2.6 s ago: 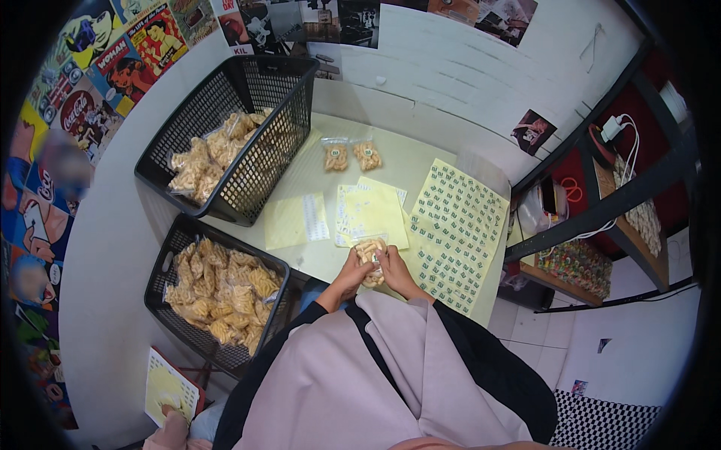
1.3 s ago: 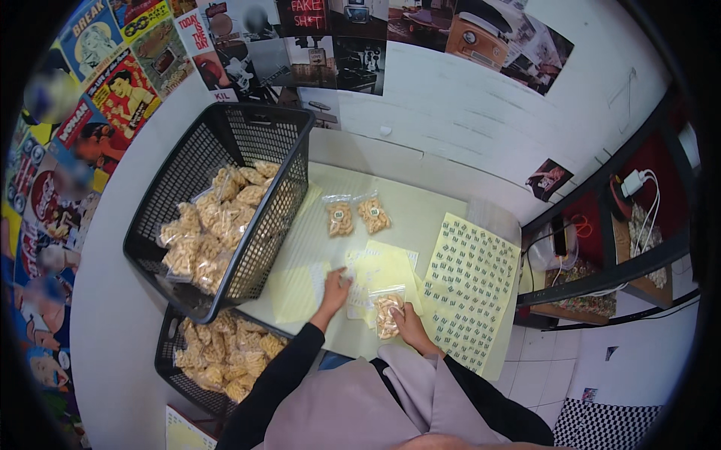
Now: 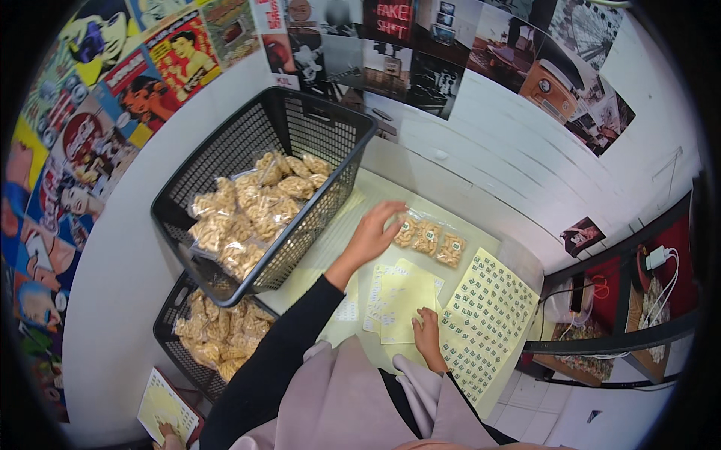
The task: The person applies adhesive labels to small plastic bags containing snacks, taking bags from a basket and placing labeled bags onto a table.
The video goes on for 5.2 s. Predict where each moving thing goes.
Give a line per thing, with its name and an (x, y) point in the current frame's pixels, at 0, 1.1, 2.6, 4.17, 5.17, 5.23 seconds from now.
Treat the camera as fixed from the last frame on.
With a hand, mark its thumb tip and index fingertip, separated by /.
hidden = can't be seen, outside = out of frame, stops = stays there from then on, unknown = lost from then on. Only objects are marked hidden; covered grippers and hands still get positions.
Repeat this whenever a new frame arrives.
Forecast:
clear snack bag: hidden (292, 187) (392, 347) (397, 370) (376, 360) (376, 358)
left hand: (400, 221)/(403, 209) (291, 197)/(295, 187) (393, 343)/(389, 328) (402, 375)/(408, 364) (382, 358)/(379, 347) (382, 358)/(379, 346)
right hand: (414, 320)/(420, 310) (421, 312)/(420, 306) (396, 360)/(398, 347) (458, 351)/(457, 348) (395, 336)/(392, 333) (394, 336)/(392, 333)

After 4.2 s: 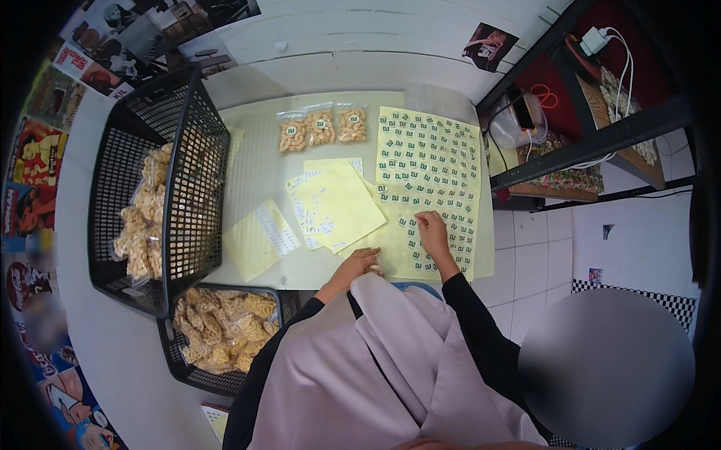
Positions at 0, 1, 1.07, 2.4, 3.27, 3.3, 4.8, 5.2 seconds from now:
clear snack bag: (371, 271) (346, 273) (345, 271) (341, 256) (344, 258) (345, 258) (339, 252) (339, 248)
left hand: (378, 273)/(378, 259) (349, 267)/(341, 258) (350, 268)/(341, 258) (351, 244)/(346, 240) (345, 243)/(345, 241) (346, 243)/(346, 241) (350, 251)/(349, 240) (339, 240)/(313, 231)
right hand: (420, 220)/(418, 218) (347, 240)/(343, 238) (347, 240)/(344, 238) (356, 239)/(355, 236) (351, 241)/(354, 243) (351, 240)/(354, 244) (351, 238)/(350, 237) (365, 228)/(365, 227)

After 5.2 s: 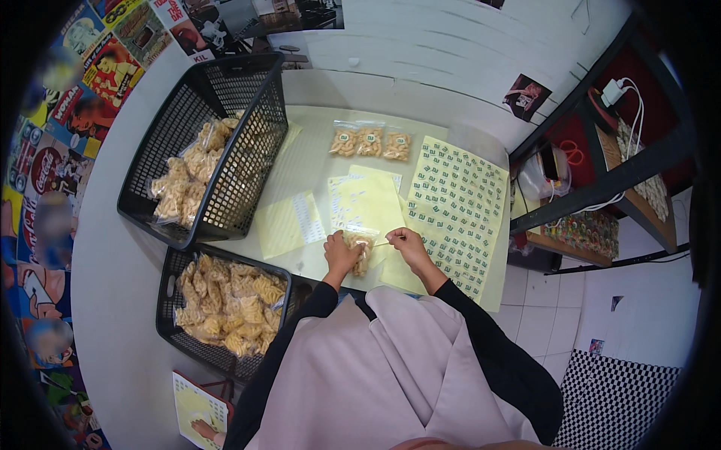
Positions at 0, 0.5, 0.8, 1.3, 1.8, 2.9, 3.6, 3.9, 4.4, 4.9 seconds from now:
clear snack bag: (359, 253) (369, 264) (373, 264) (373, 264) (373, 266) (367, 266) stops
left hand: (361, 246)/(339, 232) (364, 248)/(363, 244) (370, 251)/(375, 238) (372, 253)/(378, 239) (370, 253)/(377, 243) (370, 250)/(370, 244) (376, 240)/(373, 232) (377, 246)/(373, 236) (375, 237)/(372, 235) (371, 240)/(374, 244)
right hand: (388, 238)/(388, 238) (384, 240)/(388, 239) (382, 239)/(386, 239) (382, 238)/(388, 237) (379, 240)/(382, 241) (393, 244)/(391, 242) (386, 243)/(388, 243) (388, 244)/(388, 243) (394, 236)/(394, 233) (381, 251)/(381, 244)

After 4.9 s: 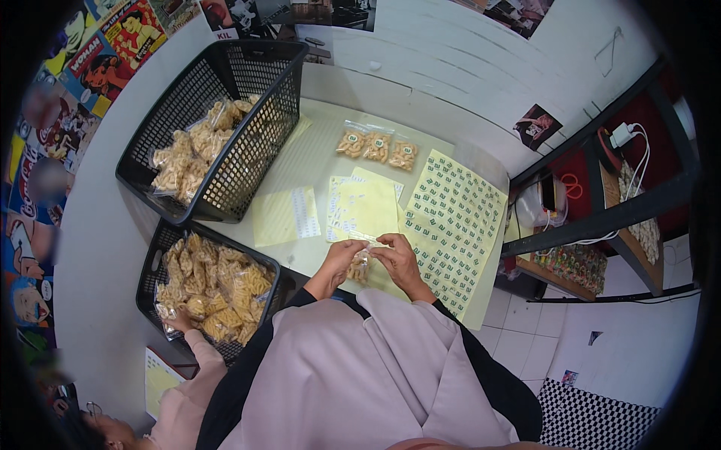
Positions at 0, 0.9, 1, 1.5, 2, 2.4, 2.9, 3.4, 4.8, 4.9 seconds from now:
clear snack bag: (360, 263) (359, 262) (361, 263) (364, 267) (365, 269) (364, 269) (364, 273) (359, 285) (364, 263) (364, 264)
left hand: (366, 243)/(368, 247) (358, 249)/(343, 237) (360, 252)/(343, 238) (367, 255)/(373, 248) (368, 255)/(377, 248) (368, 258)/(377, 249) (366, 262)/(376, 252) (369, 270)/(370, 260) (375, 247)/(378, 241) (376, 248)/(377, 242)
right hand: (375, 255)/(376, 249) (386, 249)/(390, 249) (387, 251)/(391, 252) (386, 252)/(389, 251) (388, 250)/(392, 249) (388, 251)/(391, 249) (387, 254)/(391, 254) (378, 264)/(381, 265) (386, 248)/(386, 254) (388, 248)/(387, 254)

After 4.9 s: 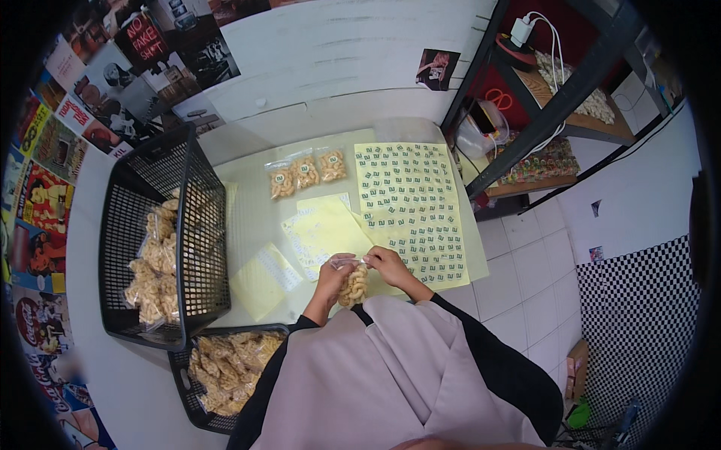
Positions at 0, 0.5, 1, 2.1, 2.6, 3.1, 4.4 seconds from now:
clear snack bag: (354, 283) (347, 271) (338, 249) (332, 253) (332, 253) (332, 253) (343, 251)
round label with green logo: hidden hidden hidden (398, 244) (402, 233) (404, 228) (343, 247)
left hand: (355, 264)/(354, 258) (348, 270)/(344, 261) (342, 256)/(325, 234) (378, 274)/(384, 253) (378, 272)/(383, 252) (365, 255)/(361, 237) (337, 244)/(337, 244)
right hand: (366, 258)/(368, 262) (381, 257)/(378, 257) (392, 231)/(390, 228) (399, 249)/(401, 246) (404, 235)/(407, 236) (407, 233)/(408, 231) (353, 251)/(352, 246)

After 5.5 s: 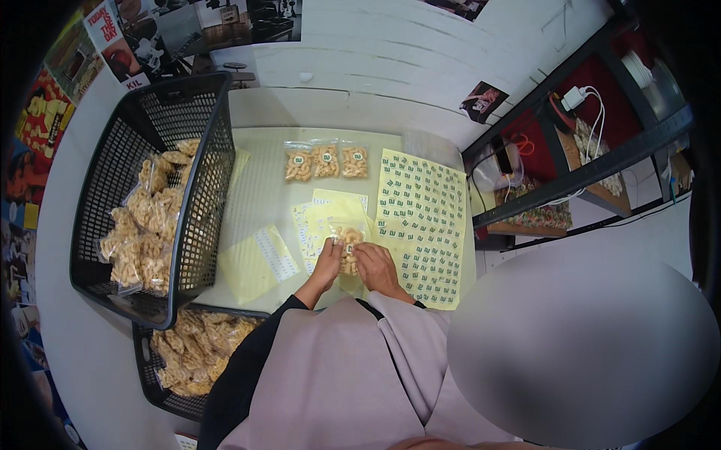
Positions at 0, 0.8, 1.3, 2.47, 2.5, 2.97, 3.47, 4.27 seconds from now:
clear snack bag: (348, 251) (347, 252) (345, 251) (342, 246) (342, 248) (352, 251) (348, 254) (371, 165)
left hand: (340, 242)/(342, 245) (338, 238)/(337, 245) (338, 239)/(340, 244) (337, 240)/(335, 238) (338, 241)/(335, 239) (348, 249)/(340, 246) (342, 247)/(337, 243) (302, 230)/(300, 225)
right hand: (360, 260)/(356, 251) (358, 248)/(355, 242) (358, 247)/(358, 240) (351, 252)/(355, 231) (353, 249)/(359, 229) (356, 250)/(359, 252) (357, 247)/(356, 253) (356, 164)/(370, 156)

